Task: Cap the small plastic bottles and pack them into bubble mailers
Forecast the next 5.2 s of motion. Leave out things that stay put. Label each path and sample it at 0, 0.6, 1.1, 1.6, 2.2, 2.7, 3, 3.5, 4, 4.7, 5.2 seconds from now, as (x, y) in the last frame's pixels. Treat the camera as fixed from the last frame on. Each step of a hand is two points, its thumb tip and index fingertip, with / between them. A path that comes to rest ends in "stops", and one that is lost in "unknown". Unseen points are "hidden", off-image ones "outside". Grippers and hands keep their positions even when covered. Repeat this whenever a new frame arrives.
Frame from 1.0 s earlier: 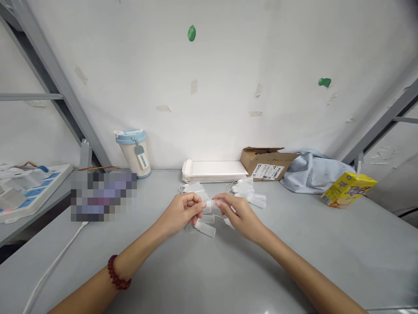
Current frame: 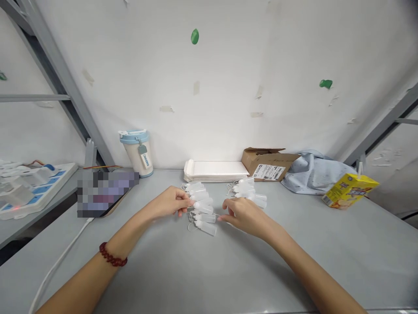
small translucent plastic bottle with white cap: (232, 216) (231, 210) (220, 213) (223, 213) (220, 213) (219, 212) (218, 213) (215, 215) (217, 211) (215, 197) (217, 200)
left hand: (196, 202)/(187, 210) (193, 192)/(180, 206) (206, 199)/(206, 206) (207, 202)/(205, 211) (210, 207)/(212, 215) (210, 209)/(211, 216) (210, 211)/(212, 218) (212, 214)/(214, 222) (211, 210)/(211, 218) (203, 195)/(202, 204) (206, 199)/(203, 209)
right hand: (221, 216)/(225, 212) (228, 211)/(231, 214) (215, 217)/(216, 216) (215, 215)/(218, 215) (215, 213)/(217, 216) (216, 213)/(218, 216) (216, 215)/(218, 217) (215, 217)/(217, 222) (214, 216)/(216, 211) (221, 201)/(221, 198) (221, 201)/(221, 203)

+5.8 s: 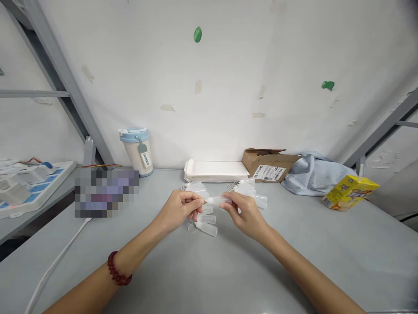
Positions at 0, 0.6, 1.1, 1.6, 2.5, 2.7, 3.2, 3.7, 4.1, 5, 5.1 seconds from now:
small translucent plastic bottle with white cap: (217, 201) (217, 198) (218, 200) (218, 200) (199, 186) (199, 186) (198, 189) stops
small translucent plastic bottle with white cap: hidden hidden hidden hidden hidden (240, 190) (240, 190) (238, 191) (238, 191) (229, 192) (227, 193)
left hand: (205, 200)/(202, 212) (205, 198)/(202, 206) (205, 201)/(201, 211) (206, 200)/(200, 209) (190, 185)/(187, 191) (189, 186)/(188, 190) (189, 185)/(187, 187) (189, 185)/(187, 190) (190, 185)/(188, 191) (201, 194)/(200, 196) (205, 198)/(204, 199)
right hand: (222, 202)/(220, 203) (223, 202)/(221, 200) (223, 202)/(222, 201) (221, 203)/(220, 201) (240, 187)/(237, 187) (248, 188)/(238, 187) (252, 192)/(240, 188) (243, 194)/(238, 190) (243, 193)/(237, 189) (235, 187)/(233, 189) (234, 188)/(232, 190)

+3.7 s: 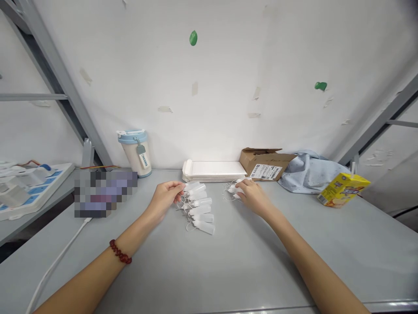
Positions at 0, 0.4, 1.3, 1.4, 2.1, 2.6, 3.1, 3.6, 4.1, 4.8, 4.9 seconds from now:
small translucent plastic bottle with white cap: (236, 190) (235, 190) (225, 191) (224, 191) (218, 196) (218, 197) (218, 197) (218, 198) (218, 197) (217, 200) (216, 200)
left hand: (187, 184)/(185, 190) (188, 184)/(186, 190) (198, 193)/(198, 195) (202, 197)/(201, 198) (205, 204)/(208, 207) (206, 205)/(208, 208) (206, 205)/(209, 208) (205, 205)/(208, 208) (205, 204)/(207, 208) (204, 207)/(208, 213) (204, 208)/(208, 213)
right hand: (240, 193)/(236, 189) (240, 192)/(234, 188) (231, 186)/(229, 188) (230, 186)/(228, 189) (226, 189)/(225, 191) (225, 190)/(225, 192) (225, 189)/(225, 192) (224, 192)/(224, 195) (222, 193)/(222, 194) (220, 196)/(218, 200) (220, 197)/(218, 201)

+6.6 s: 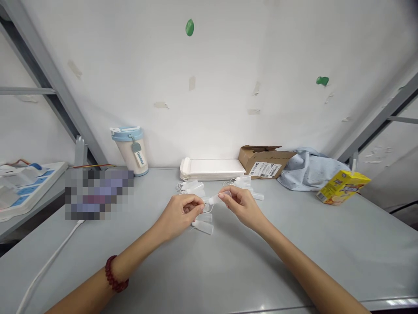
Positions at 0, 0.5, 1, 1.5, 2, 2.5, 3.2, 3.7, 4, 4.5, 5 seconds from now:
small translucent plastic bottle with white cap: (216, 200) (216, 201) (215, 202) (214, 203) (213, 205) (217, 196) (211, 199) (203, 186) (199, 187) (196, 185) (195, 186)
left hand: (203, 208)/(205, 212) (205, 207)/(206, 212) (204, 208)/(205, 214) (204, 210)/(207, 215) (206, 211)/(208, 217) (203, 200)/(203, 210) (202, 200)/(202, 206) (189, 189)/(191, 194) (187, 189)/(189, 193) (192, 192)/(191, 187) (201, 204)/(204, 192)
right hand: (219, 194)/(219, 199) (219, 194)/(218, 201) (219, 195)/(218, 202) (218, 195)/(219, 202) (216, 198)/(216, 204) (222, 191)/(221, 196) (216, 198)/(215, 205) (226, 190)/(226, 186) (243, 184)/(242, 183) (240, 199)/(246, 203) (248, 215)/(252, 212)

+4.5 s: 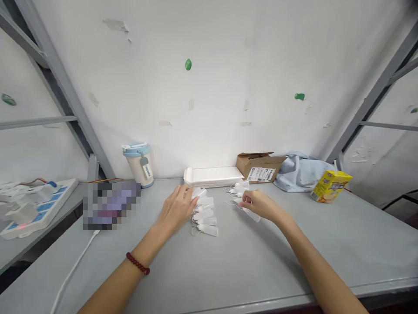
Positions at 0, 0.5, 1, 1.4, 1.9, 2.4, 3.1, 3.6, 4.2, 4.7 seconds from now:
small translucent plastic bottle with white cap: (251, 215) (252, 215) (243, 212) (237, 202) (226, 205) (223, 209) (223, 206) (223, 205) (223, 209) (223, 209)
left hand: (197, 198)/(195, 194) (205, 208)/(207, 198) (194, 198)/(198, 192) (199, 201)/(204, 199) (204, 200)/(207, 198) (206, 202)/(210, 206) (208, 203)/(212, 206) (208, 204)/(213, 206) (208, 210)/(213, 214) (208, 209)/(214, 212)
right hand: (240, 202)/(245, 206) (248, 217)/(252, 214) (242, 216)/(245, 217) (237, 206)/(237, 206) (227, 209)/(223, 206) (223, 214)/(219, 208) (224, 210)/(221, 204) (224, 210)/(221, 204) stops

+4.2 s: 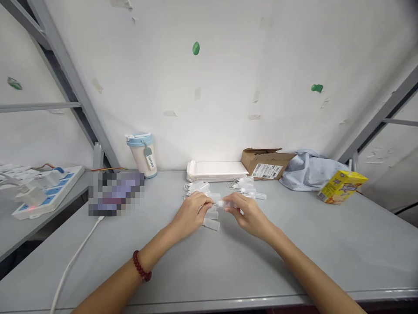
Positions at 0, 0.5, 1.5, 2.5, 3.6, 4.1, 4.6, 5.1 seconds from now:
right hand: (229, 206)/(222, 202) (229, 206)/(223, 202) (228, 206)/(220, 202) (223, 210)/(220, 206) (224, 209)/(220, 206) (222, 211)/(219, 205) stops

